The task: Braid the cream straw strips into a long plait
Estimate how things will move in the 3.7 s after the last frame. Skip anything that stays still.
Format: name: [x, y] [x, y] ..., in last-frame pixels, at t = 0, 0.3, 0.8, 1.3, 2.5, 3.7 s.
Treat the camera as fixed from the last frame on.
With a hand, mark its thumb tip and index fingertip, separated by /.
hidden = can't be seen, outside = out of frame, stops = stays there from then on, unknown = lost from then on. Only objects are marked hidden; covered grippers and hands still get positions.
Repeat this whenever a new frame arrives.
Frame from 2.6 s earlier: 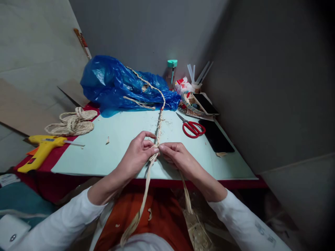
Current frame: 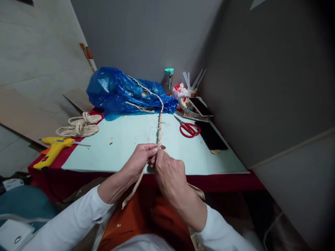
left hand: [163, 151]/[166, 151] [160, 149]/[161, 150] [157, 150]/[157, 145] [153, 151]/[152, 158] [164, 153]/[162, 154] [159, 152]/[161, 151]
right hand: [162, 159]/[159, 159] [158, 156]/[159, 155] [156, 148]/[157, 159] [158, 150]/[158, 161] [163, 153]/[161, 153] [160, 150]/[156, 151]

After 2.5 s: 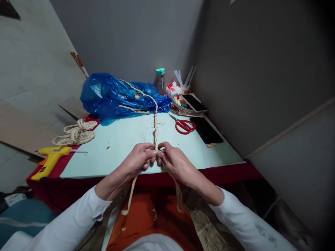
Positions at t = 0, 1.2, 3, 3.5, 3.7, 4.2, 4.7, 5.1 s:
cream braided straw plait: [155, 123] [148, 123] [148, 108] [145, 106] [148, 110] [147, 115] [147, 119] [149, 120]
right hand: [159, 152]/[158, 152] [155, 149]/[152, 151] [145, 57]/[149, 62] [142, 13]/[142, 39] [143, 24]/[144, 48] [156, 102]/[154, 101] [148, 149]/[151, 159] [149, 151]/[154, 161]

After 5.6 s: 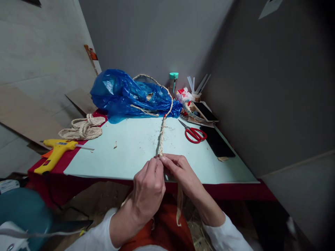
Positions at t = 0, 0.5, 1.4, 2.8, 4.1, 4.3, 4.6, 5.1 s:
left hand: [158, 166]/[163, 165] [167, 179]/[170, 164] [170, 163]/[166, 154] [162, 174]/[169, 175] [169, 159]/[168, 170] [167, 159]/[171, 165] [169, 160]/[171, 165] [164, 159]/[164, 152]
right hand: [162, 157]/[167, 169] [165, 155]/[159, 162] [167, 154]/[166, 167] [163, 157]/[157, 163] [171, 173]/[168, 176] [174, 178]/[166, 174] [168, 179]/[161, 175] [167, 164]/[164, 170]

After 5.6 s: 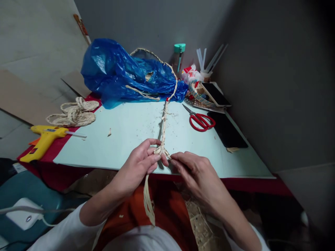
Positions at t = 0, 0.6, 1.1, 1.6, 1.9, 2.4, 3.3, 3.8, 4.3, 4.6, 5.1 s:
cream braided straw plait: [165, 113] [163, 111] [162, 110] [164, 108] [165, 107] [166, 106] [168, 103] [170, 103] [173, 98] [172, 99] [165, 100]
red-handled scissors: [199, 119] [199, 119] [199, 119] [193, 116] [193, 116] [194, 117] [174, 126] [177, 125] [171, 117] [161, 118] [188, 116]
left hand: [161, 154]/[163, 145] [161, 156]/[158, 135] [160, 153]/[161, 146] [159, 149]/[166, 154] [161, 149]/[166, 144] [158, 145]/[166, 143] [152, 141]/[158, 145] [163, 138]/[164, 136] [162, 143]/[163, 134] [160, 146]/[162, 150] [146, 128]/[150, 129]
right hand: [175, 162]/[170, 165] [159, 151]/[156, 156] [163, 135]/[162, 139] [194, 125]/[195, 122] [198, 120]/[198, 121] [193, 120]/[197, 107] [162, 131]/[169, 121] [174, 133]/[174, 121] [176, 129]/[172, 116] [167, 131]/[163, 123] [175, 119]/[181, 111]

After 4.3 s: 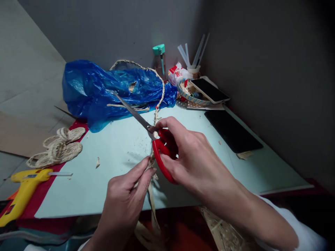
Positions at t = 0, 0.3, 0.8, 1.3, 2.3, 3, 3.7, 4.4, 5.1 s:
cream braided straw plait: [156, 115] [155, 116] [148, 118] [140, 115] [134, 117] [136, 118] [143, 124] [149, 125] [144, 121]
red-handled scissors: [156, 142] [144, 145] [177, 133] [150, 160] [158, 167] [151, 163] [159, 163] [173, 164] [166, 192]
left hand: [154, 173]/[154, 159] [152, 178]/[155, 185] [132, 157]/[136, 160] [129, 155]/[123, 160] [121, 156]/[120, 164] [124, 160]/[120, 167] [142, 172]/[152, 161] [151, 175]/[153, 173] [144, 170]/[145, 171]
right hand: [166, 154]/[156, 141] [157, 159]/[148, 151] [163, 141]/[169, 127] [154, 170]/[150, 156] [159, 173]/[154, 163] [157, 164]/[152, 163] [142, 184]/[152, 160] [163, 177]/[168, 154] [161, 211]/[161, 183]

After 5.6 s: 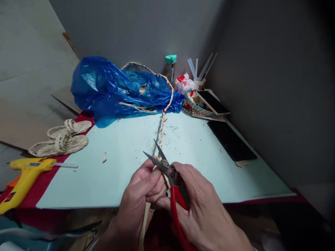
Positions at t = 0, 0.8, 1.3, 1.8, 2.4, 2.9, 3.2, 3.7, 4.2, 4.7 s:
cream braided straw plait: [163, 123] [157, 129] [156, 127] [159, 126] [167, 126] [170, 126] [169, 125] [170, 123] [179, 125] [176, 129]
red-handled scissors: [173, 183] [194, 167] [149, 165] [178, 146] [189, 187] [190, 193] [193, 192] [187, 191] [184, 186] [190, 188]
left hand: [162, 166]/[162, 170] [148, 174]/[149, 168] [139, 181]/[139, 158] [152, 175]/[157, 169] [162, 181]/[171, 176] [165, 181]/[174, 175] [163, 180]/[173, 173] [163, 182]/[173, 175] [169, 183]/[174, 178] [171, 185]/[173, 178]
right hand: [170, 195]/[171, 186] [177, 170]/[180, 162] [147, 175]/[142, 164] [157, 157]/[167, 141] [187, 205]/[185, 176] [196, 201]/[186, 183] [202, 200]/[191, 192] [200, 202]/[188, 191] [194, 189]/[187, 185] [199, 187]/[197, 185]

